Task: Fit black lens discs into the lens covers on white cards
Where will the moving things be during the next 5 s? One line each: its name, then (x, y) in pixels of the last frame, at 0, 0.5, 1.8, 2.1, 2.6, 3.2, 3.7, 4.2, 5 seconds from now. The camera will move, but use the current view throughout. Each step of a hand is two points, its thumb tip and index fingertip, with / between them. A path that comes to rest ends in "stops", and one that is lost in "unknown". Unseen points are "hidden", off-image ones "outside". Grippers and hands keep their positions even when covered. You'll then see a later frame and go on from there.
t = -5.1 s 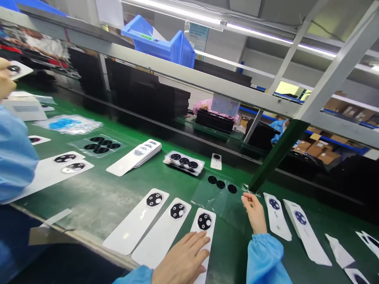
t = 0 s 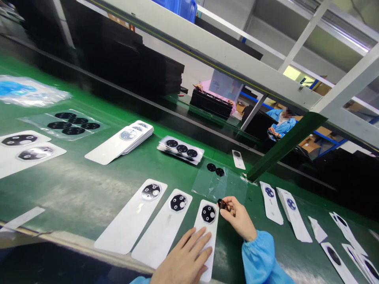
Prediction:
black lens disc: (223, 205) (228, 199) (223, 199) (199, 187) (165, 169) (157, 168) (150, 167) (150, 157) (148, 157)
white card with lens cover: (205, 238) (205, 239) (194, 238) (151, 223) (89, 194) (89, 190) (97, 189) (108, 175) (111, 173)
left hand: (202, 260)/(213, 252) (193, 254)/(198, 213) (198, 230)/(193, 204) (168, 213)/(168, 193) (123, 190)/(133, 175) (121, 185)/(135, 173) (128, 187)/(142, 179) (127, 184)/(144, 182) (127, 183)/(147, 180)
right hand: (220, 211)/(221, 206) (226, 199)/(224, 196) (225, 203)/(221, 196) (198, 188)/(197, 184) (163, 170)/(166, 168) (156, 167)/(159, 167) (148, 164)/(152, 166) (149, 155)/(150, 158) (147, 155)/(148, 158)

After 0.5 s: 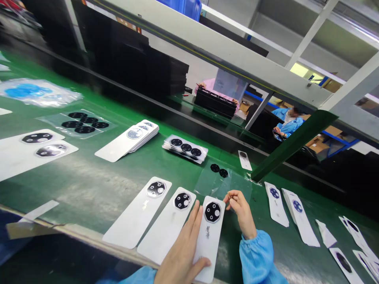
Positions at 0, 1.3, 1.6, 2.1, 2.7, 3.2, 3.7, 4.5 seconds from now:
black lens disc: (232, 198) (227, 199) (202, 185) (169, 167) (162, 166) (155, 165) (156, 155) (153, 155)
white card with lens cover: (208, 237) (197, 236) (156, 219) (99, 189) (98, 186) (106, 184) (116, 171) (119, 169)
left hand: (196, 251)/(202, 211) (201, 227)/(197, 202) (172, 210)/(172, 190) (129, 187)/(140, 173) (128, 181)/(141, 171) (134, 183)/(148, 176) (133, 181)/(150, 179) (134, 180)/(152, 177)
right hand: (230, 198)/(228, 195) (228, 202)/(224, 195) (202, 187)/(201, 182) (168, 168)/(170, 166) (161, 165)/(164, 165) (154, 162)/(157, 164) (154, 153)/(156, 156) (153, 153)/(153, 155)

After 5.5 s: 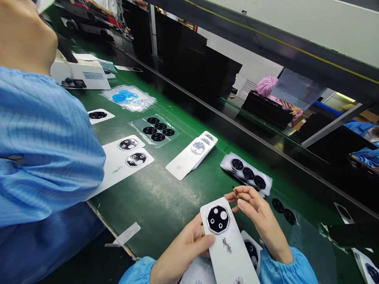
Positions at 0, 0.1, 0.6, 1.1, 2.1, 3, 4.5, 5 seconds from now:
black lens disc: (238, 196) (238, 195) (243, 204) (248, 210) (251, 216) (251, 216) (248, 208) (242, 230)
white card with lens cover: (227, 245) (226, 246) (211, 251) (202, 251) (199, 254) (201, 255) (215, 254) (233, 260)
left hand: (222, 232)/(224, 208) (222, 235)/(223, 206) (213, 227)/(211, 202) (215, 221)/(218, 204) (214, 226)/(216, 210) (215, 227)/(216, 210) (222, 226)/(221, 208) (238, 229)/(235, 215)
right hand: (238, 198)/(234, 193) (239, 198)/(235, 193) (244, 208)/(241, 202) (250, 213)/(247, 208) (251, 221)/(248, 212) (251, 221)/(249, 212) (248, 213)/(247, 204) (246, 244)/(245, 222)

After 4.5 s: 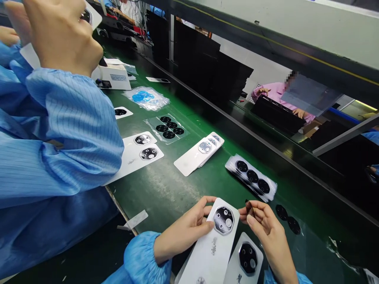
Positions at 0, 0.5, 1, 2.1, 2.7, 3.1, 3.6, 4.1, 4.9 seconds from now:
black lens disc: (249, 209) (242, 230) (242, 231) (241, 232) (244, 236) (248, 233) (246, 232) stops
white card with lens cover: (214, 247) (231, 256) (232, 258) (232, 259) (237, 266) (238, 263) (236, 260) stops
left hand: (223, 222)/(222, 205) (238, 227)/(236, 214) (240, 227)/(238, 217) (238, 228)/(238, 218) (247, 239)/(243, 223) (245, 243)/(244, 221) (242, 239)/(241, 219) (242, 237)/(241, 220) (242, 236)/(241, 219)
right hand: (249, 213)/(248, 205) (245, 243)/(245, 222) (246, 245)/(243, 219) (245, 241)/(240, 221) (248, 249)/(243, 225) (252, 243)/(249, 222) (251, 245)/(246, 223) stops

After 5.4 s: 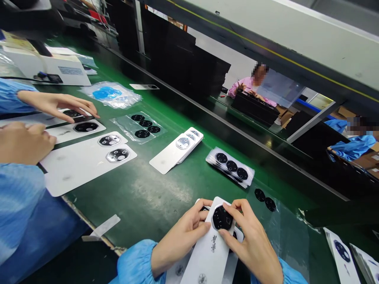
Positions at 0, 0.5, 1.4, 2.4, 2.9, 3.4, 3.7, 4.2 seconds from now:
left hand: (218, 221)/(219, 206) (218, 221)/(219, 210) (219, 216)/(220, 215) (217, 215)/(218, 213) stops

